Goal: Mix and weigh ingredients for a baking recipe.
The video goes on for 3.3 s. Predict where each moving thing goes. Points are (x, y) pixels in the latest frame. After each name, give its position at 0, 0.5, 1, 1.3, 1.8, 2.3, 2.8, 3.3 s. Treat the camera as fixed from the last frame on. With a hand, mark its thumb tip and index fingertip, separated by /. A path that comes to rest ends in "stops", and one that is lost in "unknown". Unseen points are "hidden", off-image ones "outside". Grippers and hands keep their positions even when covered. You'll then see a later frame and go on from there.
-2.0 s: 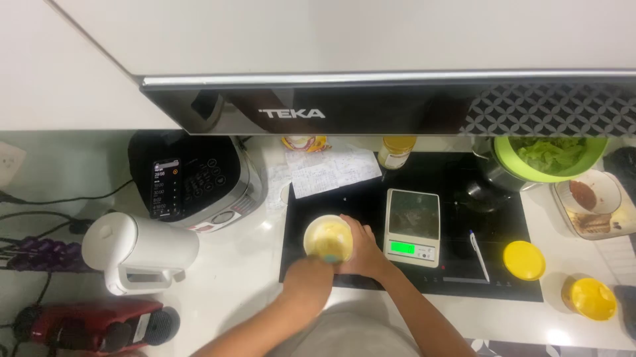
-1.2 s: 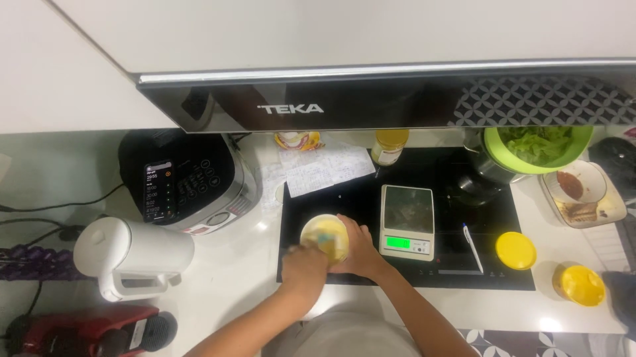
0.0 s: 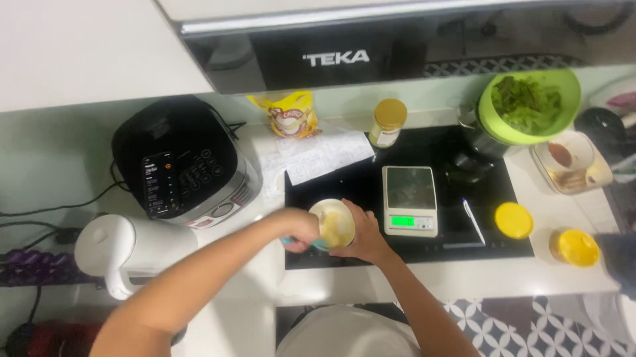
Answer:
blue spatula: (306, 242) (329, 237) (330, 228) (328, 223) (317, 244) (316, 217) (332, 242) (312, 234)
left hand: (302, 241)/(298, 249) (324, 253)/(322, 256) (333, 237)/(329, 245) (325, 237)/(317, 236) (307, 240)/(302, 245) (297, 231)/(305, 230) (324, 260)/(328, 253) (294, 246)/(294, 228)
right hand: (328, 258)/(344, 201) (335, 251)/(346, 199) (334, 255)/(345, 198) (336, 257)/(342, 197) (336, 258)/(340, 197) (334, 259)/(340, 198) (340, 251)/(342, 199) (329, 252)/(325, 198)

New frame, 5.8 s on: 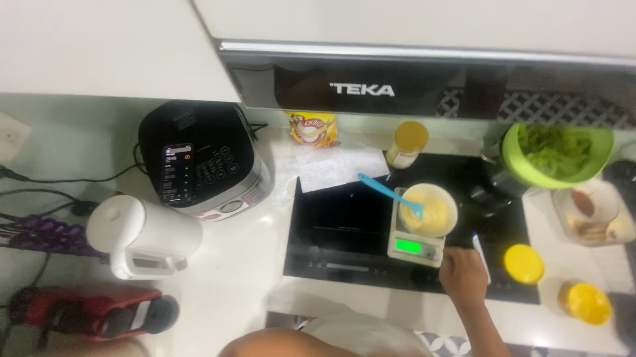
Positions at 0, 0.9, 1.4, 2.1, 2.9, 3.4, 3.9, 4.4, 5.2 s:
glass jar of yellowish liquid: (405, 150) (386, 158) (405, 160) (325, 275) (301, 278) (308, 282) (333, 292) (345, 298) (356, 285)
gold metal jar lid: (411, 136) (392, 145) (420, 148) (326, 260) (301, 266) (309, 271) (334, 278) (347, 289) (373, 276)
handwritten paper sheet: (341, 167) (317, 176) (325, 198) stops
right hand: (451, 258)/(447, 251) (379, 155)/(402, 134) (402, 163)/(434, 120) (390, 270)/(390, 258) (372, 274)/(371, 273) (362, 274)/(372, 288) (349, 290)/(353, 247) (323, 320)/(343, 257) (341, 293)/(358, 244)

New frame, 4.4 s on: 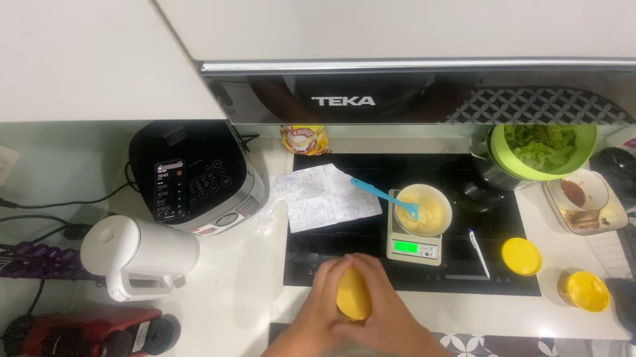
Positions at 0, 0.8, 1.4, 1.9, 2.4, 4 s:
glass jar of yellowish liquid: (352, 301) (360, 287) (374, 273) (370, 281) (373, 283) hidden
gold metal jar lid: (354, 293) (371, 279) (388, 262) (383, 274) (399, 259) (409, 271)
left hand: (367, 319)/(351, 259) (373, 312)/(365, 251) (401, 290)/(382, 231) (390, 303)/(381, 245) (384, 334)/(389, 243) unknown
right hand: (331, 324)/(347, 259) (348, 297)/(362, 247) (367, 279)/(374, 233) (359, 289)/(358, 264) (377, 277)/(364, 262) (360, 277)/(400, 231)

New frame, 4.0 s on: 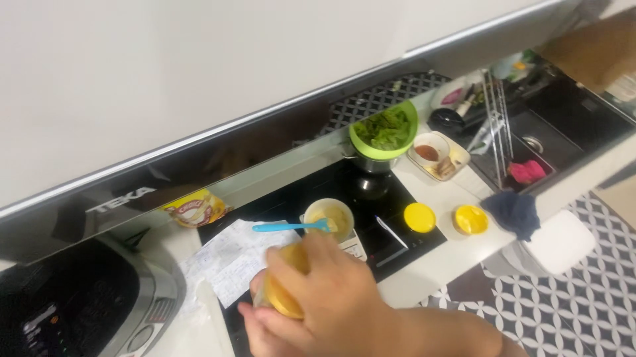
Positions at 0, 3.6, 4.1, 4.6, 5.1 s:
glass jar of yellowish liquid: hidden hidden hidden (304, 322) (302, 285)
gold metal jar lid: (287, 282) hidden hidden (306, 307) (301, 261)
dark blue cloth: (513, 213) (346, 322) (396, 321) (570, 233) (488, 202)
right hand: (250, 312)/(264, 254) (349, 351)/(327, 336) (448, 312)/(452, 303) (620, 185)/(614, 178) (392, 214)/(384, 191)

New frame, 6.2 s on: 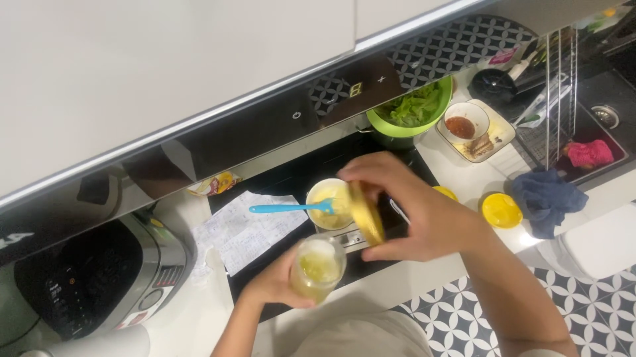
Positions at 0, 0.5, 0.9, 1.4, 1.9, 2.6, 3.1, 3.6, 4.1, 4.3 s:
glass jar of yellowish liquid: (317, 270) (309, 235) (311, 233) (309, 231) (310, 232) (312, 222) (308, 229) stops
gold metal jar lid: (366, 214) (435, 221) (435, 227) (437, 227) (436, 227) (418, 222) stops
left hand: (310, 303)/(319, 246) (308, 263)/(293, 219) (308, 259)/(295, 217) (311, 252)/(293, 214) (308, 255)/(294, 215) (316, 246)/(299, 206) (303, 254)/(290, 214) stops
right hand: (364, 258)/(346, 178) (437, 234)/(432, 193) (440, 232)/(433, 200) (443, 228)/(435, 197) (443, 228)/(434, 198) (422, 222)/(415, 195) stops

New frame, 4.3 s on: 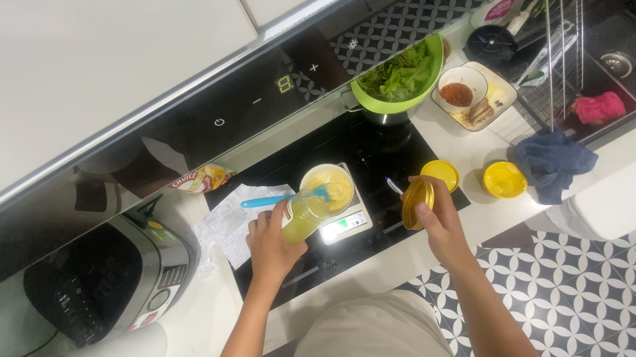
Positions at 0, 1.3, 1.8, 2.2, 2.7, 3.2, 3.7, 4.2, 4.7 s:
glass jar of yellowish liquid: (305, 217) (303, 216) (303, 216) (301, 213) (302, 216) (325, 246) (325, 320) (361, 224) (411, 153)
gold metal jar lid: (417, 204) (417, 204) (416, 205) (415, 204) (416, 204) (341, 225) (354, 308) (365, 203) (416, 141)
left hand: (301, 243)/(285, 204) (301, 242)/(284, 202) (300, 243)/(284, 202) (303, 240)/(284, 200) (301, 241)/(283, 202) (337, 277)/(327, 219) (315, 312)/(351, 260) (387, 239)/(356, 195) (284, 214)/(286, 183)
right hand: (419, 201)/(414, 173) (418, 201)/(414, 173) (418, 201)/(415, 174) (419, 199)/(412, 173) (423, 198)/(410, 174) (329, 240)/(327, 204) (353, 329)/(313, 281) (353, 217)/(366, 174) (400, 157)/(419, 119)

